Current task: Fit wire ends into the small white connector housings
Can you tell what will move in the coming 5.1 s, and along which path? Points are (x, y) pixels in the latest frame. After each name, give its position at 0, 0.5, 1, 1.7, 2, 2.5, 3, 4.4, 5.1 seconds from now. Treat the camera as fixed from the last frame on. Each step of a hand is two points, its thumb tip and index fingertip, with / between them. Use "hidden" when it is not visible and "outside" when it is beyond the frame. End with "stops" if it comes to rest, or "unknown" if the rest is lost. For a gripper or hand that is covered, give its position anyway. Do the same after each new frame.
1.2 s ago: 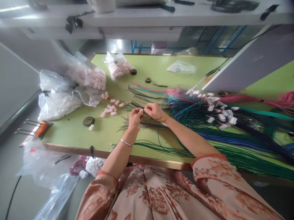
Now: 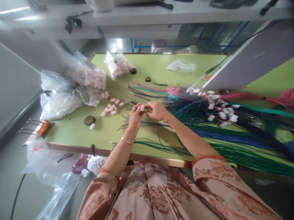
small white connector housing: (143, 108) (211, 93) hidden hidden hidden hidden hidden hidden hidden
small white connector housing: hidden hidden hidden (112, 115) (104, 123) (101, 138) (109, 139) (120, 140) (120, 139)
thin green wire: hidden hidden hidden hidden hidden (125, 135) (114, 138) (125, 140) (124, 141)
left hand: (142, 106)/(141, 105) (134, 104)/(139, 104) (123, 107)/(122, 107) (113, 116)/(114, 115) (106, 122)/(105, 119) (100, 136)/(100, 132) (110, 141)/(110, 133) (123, 141)/(121, 136) (121, 140)/(121, 137)
right hand: (145, 113)/(146, 109) (209, 92)/(210, 92) (214, 92)/(222, 83) (130, 143)/(130, 142) (130, 140)/(130, 140) (127, 137)/(127, 136) (117, 141)/(119, 140) (123, 142)/(128, 144) (125, 142)/(127, 146)

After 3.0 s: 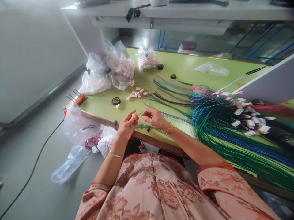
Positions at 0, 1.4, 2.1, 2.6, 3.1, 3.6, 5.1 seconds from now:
small white connector housing: (134, 116) (144, 118) (143, 118) (142, 120) (142, 122) (144, 119) (151, 117)
thin green wire: (140, 115) (147, 119) (147, 120) (146, 125) (147, 126) hidden hidden
thin blue wire: hidden hidden hidden hidden (148, 109) (146, 114) (154, 118)
left hand: (135, 117)/(135, 111) (147, 119)/(144, 116) (145, 118)/(143, 117) (145, 120)/(143, 119) (145, 122)/(143, 120) (145, 120)/(144, 117) (154, 117)/(151, 115)
right hand: (142, 118)/(143, 118) (146, 120)/(149, 124) (147, 121)/(148, 125) (150, 118)/(150, 121) (150, 113)/(149, 114) (147, 115)/(147, 115) (155, 120)/(156, 122)

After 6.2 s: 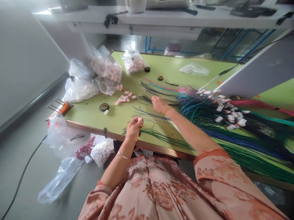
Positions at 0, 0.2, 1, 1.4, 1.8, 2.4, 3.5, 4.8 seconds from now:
small white connector housing: (140, 120) (140, 120) (140, 120) (140, 113) (142, 111) (143, 111) (145, 108) (144, 107)
thin dark green wire: (151, 100) (150, 99) (144, 96) (145, 107) (146, 111) (146, 112) hidden hidden
thin black wire: hidden hidden hidden hidden hidden hidden (149, 97) (148, 106)
left hand: (142, 119)/(141, 118) (142, 119)/(141, 119) (142, 119)/(140, 118) (142, 113)/(140, 111) (144, 112)/(142, 109) (146, 110)/(143, 110) (147, 108)/(145, 106) (146, 108)/(144, 105)
right hand: (153, 102)/(152, 102) (152, 101)/(151, 101) (144, 97)/(144, 98) (147, 108)/(147, 108) (148, 113)/(148, 113) (147, 114)/(148, 115) (150, 99)/(150, 99) (149, 107)/(150, 109)

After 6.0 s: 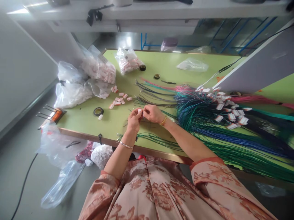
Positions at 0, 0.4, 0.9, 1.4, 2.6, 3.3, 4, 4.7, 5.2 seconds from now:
small white connector housing: (140, 111) (139, 110) (139, 111) (143, 108) (146, 107) (144, 105) stops
thin black wire: hidden hidden (142, 92) (147, 102) (148, 107) hidden hidden hidden hidden
thin grey wire: hidden hidden hidden hidden hidden (154, 88) (153, 85) (139, 86) (150, 103)
left hand: (143, 110)/(140, 109) (142, 110)/(140, 109) (141, 110)/(140, 109) (146, 108)/(143, 106) (148, 108)/(146, 106) (147, 105)/(145, 103) stops
right hand: (143, 112)/(144, 115) (147, 97)/(146, 99) (144, 93)/(144, 94) (148, 102)/(148, 104) (148, 108)/(149, 110) (155, 90)/(153, 91) (154, 87)/(153, 87) (139, 88)/(140, 90) (150, 105)/(151, 106)

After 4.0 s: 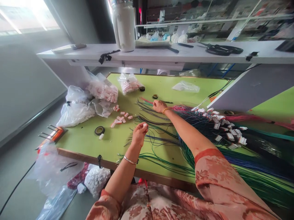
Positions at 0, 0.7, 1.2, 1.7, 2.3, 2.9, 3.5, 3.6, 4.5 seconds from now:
thin grey wire: (153, 105) (140, 107) (150, 122) (150, 123) (149, 124) (149, 126) hidden hidden hidden
thin teal wire: hidden hidden hidden hidden hidden hidden (157, 105) (156, 104) (150, 101)
right hand: (154, 107)/(153, 106) (140, 109)/(141, 110) (151, 125)/(151, 125) (150, 125)/(151, 126) (150, 126)/(150, 127) (149, 127)/(149, 129) (158, 106)/(157, 106) (158, 107)/(157, 107) (151, 103)/(151, 103)

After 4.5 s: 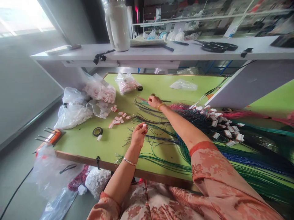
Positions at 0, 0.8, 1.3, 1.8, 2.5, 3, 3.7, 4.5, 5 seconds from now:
small white connector housing: (145, 125) (147, 120) (148, 120) (149, 120) (150, 121) (147, 118) (145, 118) (146, 118) (149, 119)
thin teal wire: (148, 101) (151, 119) (152, 119) (153, 119) (152, 120) hidden hidden hidden hidden
thin pink wire: hidden hidden hidden hidden hidden (152, 101) (150, 100) (149, 115) (152, 118)
left hand: (147, 126)/(144, 124) (150, 121)/(146, 118) (150, 121)/(147, 118) (151, 121)/(148, 118) (153, 120)/(150, 119) (149, 118)/(146, 117) (148, 118)/(145, 117) (149, 119)/(146, 117) (151, 119)/(148, 117)
right hand: (149, 102)/(149, 102) (152, 120)/(153, 121) (154, 120)/(154, 121) (154, 120)/(155, 121) (152, 121)/(154, 122) (153, 101)/(152, 101) (151, 100)/(151, 98) (150, 117)/(150, 117) (153, 120)/(154, 120)

